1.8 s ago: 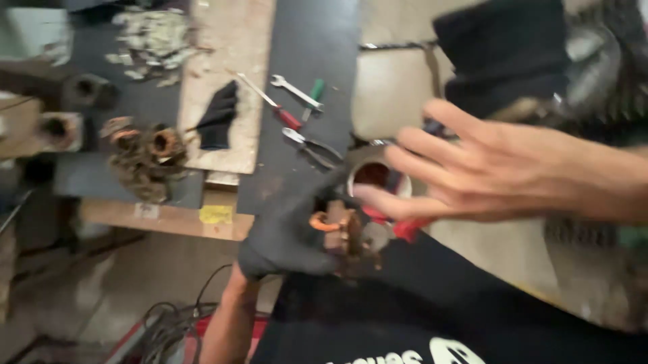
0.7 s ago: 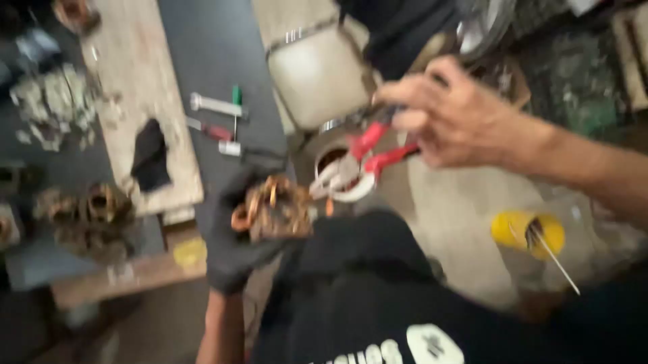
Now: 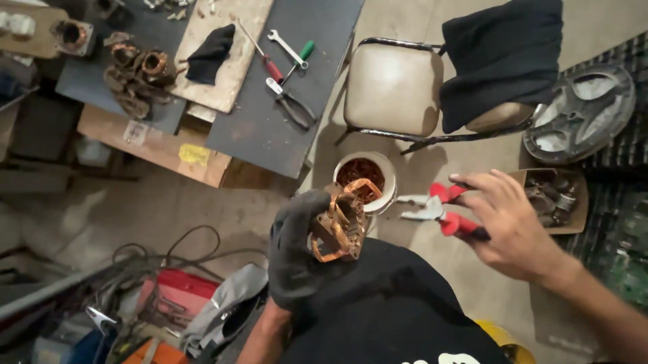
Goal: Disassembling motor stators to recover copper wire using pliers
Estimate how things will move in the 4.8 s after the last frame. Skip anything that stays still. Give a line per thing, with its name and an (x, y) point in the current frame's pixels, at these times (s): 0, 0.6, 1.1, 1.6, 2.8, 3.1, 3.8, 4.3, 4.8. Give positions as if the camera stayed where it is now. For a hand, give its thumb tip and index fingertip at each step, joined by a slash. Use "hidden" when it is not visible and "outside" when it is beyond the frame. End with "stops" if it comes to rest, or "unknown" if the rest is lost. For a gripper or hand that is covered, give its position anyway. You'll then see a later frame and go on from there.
rusty motor stator with loose copper windings: (342, 222) (360, 234) (280, 210) (161, 136) (263, 148) (305, 156) (246, 89) (186, 59) (170, 64)
red-handled combination pliers: (441, 208) (422, 212) (356, 189) (285, 140) (341, 185) (370, 199) (287, 142) (287, 114) (278, 128)
left hand: (353, 251)/(322, 198) (379, 263)/(348, 212) (302, 231)/(265, 186) (180, 161)/(152, 107) (232, 136)/(268, 132) (270, 146)/(299, 137) (207, 90)/(233, 78) (160, 45)/(207, 54) (169, 46)/(207, 46)
right hand: (454, 231)/(456, 200) (458, 230)/(445, 200) (399, 195)/(373, 162) (307, 137)/(292, 111) (342, 197)/(325, 205) (376, 211)/(351, 215) (275, 154)/(270, 150) (271, 135)/(285, 131) (272, 144)/(280, 131)

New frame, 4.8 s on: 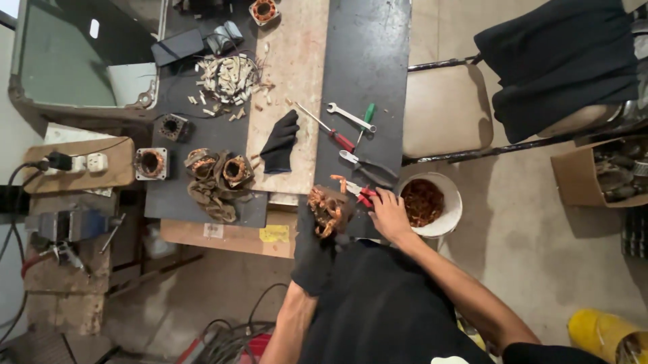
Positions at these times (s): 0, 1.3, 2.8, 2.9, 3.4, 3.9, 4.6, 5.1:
rusty motor stator with loose copper windings: (330, 208) (485, 223) (502, 231) (501, 235) (503, 245) (489, 246) (471, 252) (438, 236)
left hand: (334, 197)/(350, 176) (468, 216)/(459, 204) (488, 211)/(483, 209) (484, 217)/(485, 189) (468, 254)/(484, 233) (475, 231)/(462, 234) (459, 266)/(458, 247) (417, 223)/(407, 235)
right hand: (367, 213)/(371, 198) (479, 241)/(490, 201) (494, 249)/(508, 214) (495, 254)/(510, 216) (503, 260)/(514, 225) (492, 258)/(494, 226) (474, 268)/(472, 233) (443, 247)/(435, 221)

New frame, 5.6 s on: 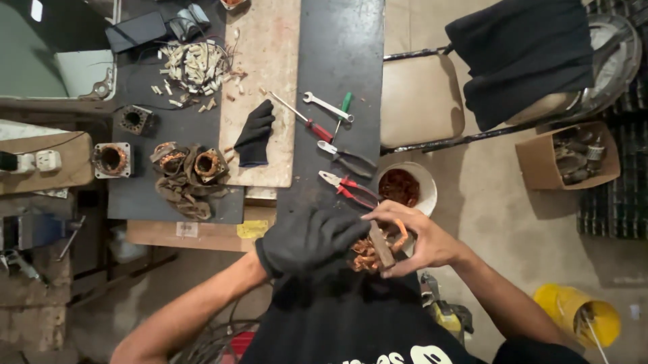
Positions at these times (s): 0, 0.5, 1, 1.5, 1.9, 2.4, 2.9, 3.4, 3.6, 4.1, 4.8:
rusty motor stator with loose copper windings: (377, 248) (369, 241) (398, 223) (434, 227) (431, 228) (312, 218) (299, 226) (312, 224) (328, 220) (401, 201) (410, 205)
red-handled combination pliers: (344, 186) (344, 186) (344, 186) (344, 186) (344, 186) (344, 186) (343, 187) (360, 193) (389, 201) (470, 205) (463, 207)
left hand: (351, 256)/(364, 222) (345, 239)/(352, 223) (361, 215)/(367, 194) (411, 236)/(421, 216) (406, 229)/(419, 198) (331, 236)/(316, 208) (316, 251)/(303, 215) (310, 249)/(318, 218) (339, 237)/(341, 206) (418, 222)/(391, 159) (432, 239)/(411, 166)
right hand: (382, 276)/(367, 215) (371, 265)/(363, 215) (399, 240)/(399, 203) (436, 241)/(438, 205) (424, 249)/(431, 206) (332, 255)/(344, 196) (351, 210)/(352, 185) (359, 212)/(363, 203) (393, 227)/(392, 221) (493, 229)/(473, 214) (492, 223)/(484, 188)

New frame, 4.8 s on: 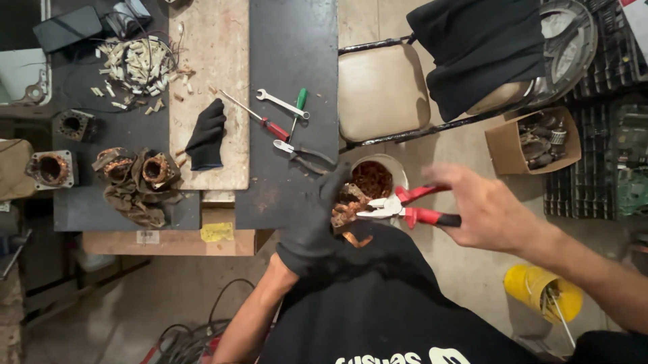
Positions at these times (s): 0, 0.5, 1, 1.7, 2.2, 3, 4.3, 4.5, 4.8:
rusty motor stator with loose copper windings: (348, 207) (318, 222) (316, 210) (337, 220) (334, 212) (334, 212) (333, 219) (333, 221) (333, 214)
red-handled combination pliers: (403, 206) (353, 226) (333, 233) (365, 222) (376, 225) (374, 233) (366, 225) stops
left hand: (372, 240)/(346, 168) (314, 243)/(309, 198) (304, 207)/(306, 192) (327, 189)/(324, 183) (375, 210)/(370, 222) (372, 225)/(375, 227) (309, 190)/(311, 199) stops
right hand: (434, 220)/(424, 186) (372, 240)/(369, 223) (336, 255)/(346, 250) (390, 231)/(380, 211) (387, 224)/(379, 212) (369, 245)/(372, 249) (371, 239)/(376, 232) (369, 238)/(375, 231) (365, 242)/(372, 232)

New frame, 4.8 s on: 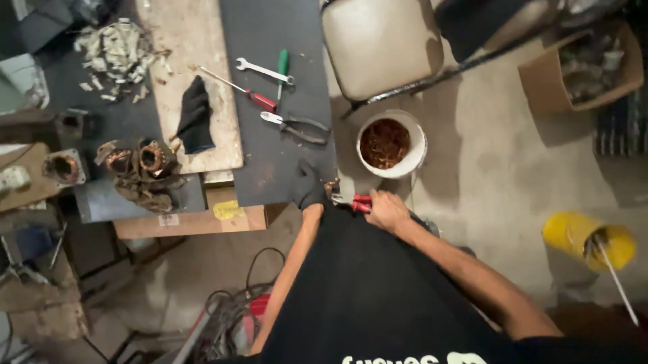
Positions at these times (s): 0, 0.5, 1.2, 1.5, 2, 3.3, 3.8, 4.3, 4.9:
red-handled combination pliers: (356, 202) (356, 210) (354, 213) (358, 206) (355, 212) (353, 218) (357, 225) (367, 202) (359, 202)
left hand: (307, 165)/(312, 174) (311, 169)/(315, 183) (314, 170)/(316, 180) (322, 163)/(323, 176) (319, 164)/(317, 177) (358, 229)/(355, 213) (360, 212)/(353, 215) (302, 171)/(278, 175) (296, 167)/(280, 178)
right hand: (367, 215)/(375, 203) (363, 219)/(375, 209) (362, 224)/(373, 214) (360, 221)/(372, 211) (363, 221)/(374, 208) (362, 240)/(370, 216) (357, 238)/(351, 238) (374, 217)/(375, 210) (374, 214)/(370, 194)

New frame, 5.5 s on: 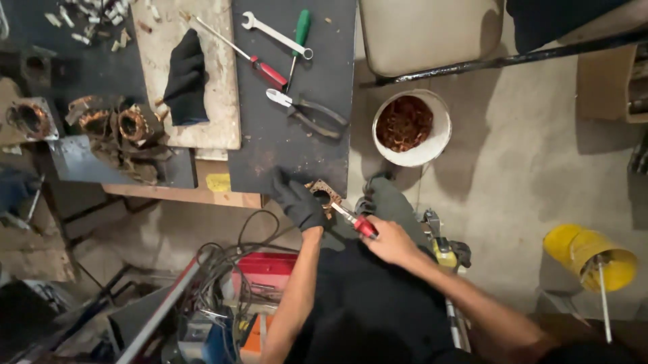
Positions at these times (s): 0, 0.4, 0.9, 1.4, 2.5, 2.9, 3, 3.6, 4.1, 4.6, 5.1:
rusty motor stator with loose copper windings: (323, 198) (330, 195) (344, 197) (348, 197) (349, 197) (349, 190) (347, 192) (341, 184) (336, 178) (336, 183) (319, 175)
red-handled combination pliers: (358, 222) (365, 222) (375, 221) (377, 216) (376, 192) (376, 191) (376, 192) (376, 191) (366, 198) (364, 185) (358, 192)
left hand: (294, 182)/(281, 174) (300, 177)/(288, 165) (311, 173)/(287, 166) (316, 174)/(295, 166) (334, 178)/(303, 158) (333, 178)/(300, 155) (331, 181)/(300, 155) (327, 178)/(305, 156) (313, 142)/(268, 139) (309, 143)/(283, 130) (282, 180)/(279, 178)
right hand: (362, 240)/(360, 227) (367, 236)/(365, 217) (378, 235)/(377, 219) (384, 230)/(383, 214) (393, 196)/(385, 185) (393, 195)/(384, 182) (393, 195)/(384, 182) (395, 199)/(388, 186) (375, 209)/(372, 196) (376, 192)/(372, 184) (352, 202)/(361, 206)

